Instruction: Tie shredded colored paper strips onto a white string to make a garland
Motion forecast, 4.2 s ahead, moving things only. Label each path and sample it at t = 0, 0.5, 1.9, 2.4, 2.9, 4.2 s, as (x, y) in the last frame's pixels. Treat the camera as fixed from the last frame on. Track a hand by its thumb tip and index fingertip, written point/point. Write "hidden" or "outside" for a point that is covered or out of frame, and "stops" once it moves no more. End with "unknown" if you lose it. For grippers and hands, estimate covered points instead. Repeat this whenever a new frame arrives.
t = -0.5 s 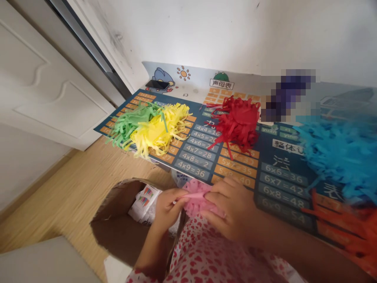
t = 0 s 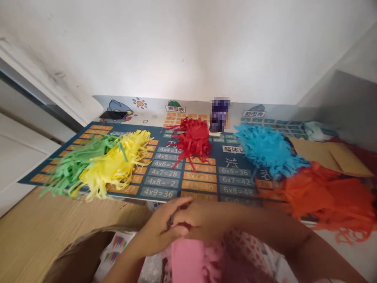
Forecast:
pink fringed paper stack: (191, 258) (205, 235) (164, 213) (158, 208) (155, 165) (161, 152)
left hand: (184, 232)/(188, 202) (199, 233)/(172, 228) (144, 194)/(165, 192) (142, 207)/(152, 203) (151, 151)/(149, 144) (148, 257)/(147, 258)
right hand: (182, 235)/(180, 237) (194, 221)/(195, 214) (204, 218)/(195, 221) unknown

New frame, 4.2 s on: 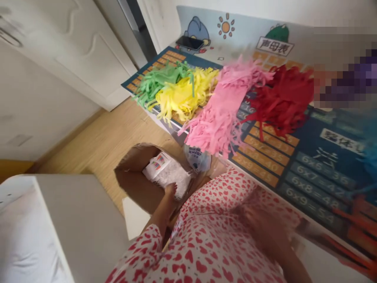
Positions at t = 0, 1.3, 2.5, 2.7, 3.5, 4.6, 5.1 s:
orange fringed paper sheet: hidden hidden outside outside (353, 126) (321, 160) (362, 149)
left hand: (178, 178)/(177, 178) (221, 193)/(220, 193) outside outside (368, 104)/(340, 102) (292, 132)/(322, 130) (366, 206)/outside
right hand: (249, 218)/(242, 214) (270, 222)/(270, 202) outside outside outside (373, 152)/(354, 152) outside

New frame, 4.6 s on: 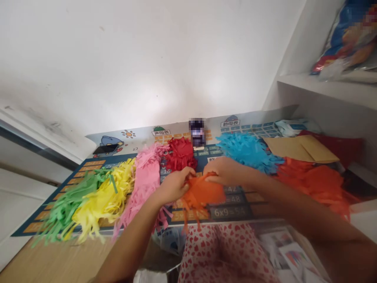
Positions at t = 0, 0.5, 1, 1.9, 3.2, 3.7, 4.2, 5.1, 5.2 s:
orange fringed paper sheet: (201, 193) (203, 181) (201, 203) (204, 205) (206, 198) (209, 196) (208, 196) (207, 194) (206, 192)
left hand: (184, 186)/(194, 176) (226, 206)/(232, 199) (185, 218)/(188, 209) (214, 221)/(219, 208) (196, 193)/(194, 196) (198, 202)/(203, 200) (201, 209)/(202, 201) (194, 199)/(196, 199) (194, 198)/(195, 199)
right hand: (209, 179)/(206, 181) (218, 168)/(222, 172) (231, 212)/(223, 213) (230, 216)/(227, 201) (216, 192)/(220, 196) (222, 187)/(223, 184) (220, 201)/(219, 204) (220, 195)/(220, 196) (219, 193)/(221, 195)

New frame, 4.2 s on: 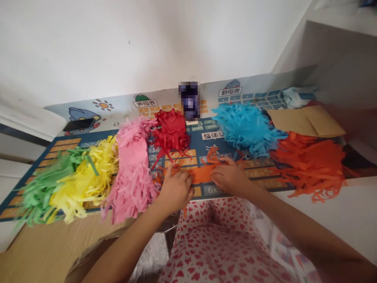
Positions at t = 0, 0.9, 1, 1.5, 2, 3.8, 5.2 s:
left hand: (193, 187)/(195, 179) (186, 178)/(188, 177) (186, 176)/(187, 177) (187, 170)/(183, 177) (189, 172)/(193, 169) (198, 176)/(199, 178) (194, 180)/(192, 184)
right hand: (213, 178)/(212, 180) (214, 173)/(213, 173) (213, 170)/(214, 172) (211, 167)/(216, 169) (211, 164)/(210, 165) (214, 173)/(212, 173) (224, 171)/(225, 172)

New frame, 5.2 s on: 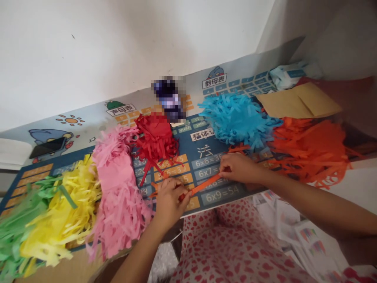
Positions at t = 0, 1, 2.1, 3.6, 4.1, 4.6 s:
left hand: (189, 191)/(188, 196) (206, 193)/(205, 191) (190, 194)/(194, 190) (201, 194)/(203, 188) (202, 187)/(203, 189) (198, 196)/(201, 194)
right hand: (221, 173)/(222, 174) (217, 182)/(221, 183) (216, 175)/(218, 178) (207, 185)/(209, 186) (207, 185)/(209, 188) (203, 187)/(203, 190)

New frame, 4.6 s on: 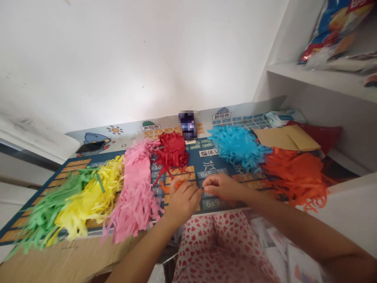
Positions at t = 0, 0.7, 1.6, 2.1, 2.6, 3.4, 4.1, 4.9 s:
orange fringed paper sheet: (202, 189) (205, 221) (187, 218) (191, 221) (198, 216) (195, 218) stops
left hand: (201, 192)/(204, 191) (199, 192)/(203, 194) (181, 185)/(181, 193) (189, 189)/(190, 197) (195, 192)/(199, 195) (200, 196)/(204, 202) (200, 197)/(201, 198) (198, 192)/(197, 195)
right hand: (205, 187)/(205, 192) (202, 194)/(204, 195) (209, 143)/(207, 142) (206, 143)/(205, 145) (202, 190)/(203, 191) (204, 194)/(205, 195) (204, 193)/(207, 197) (202, 191)/(201, 195)

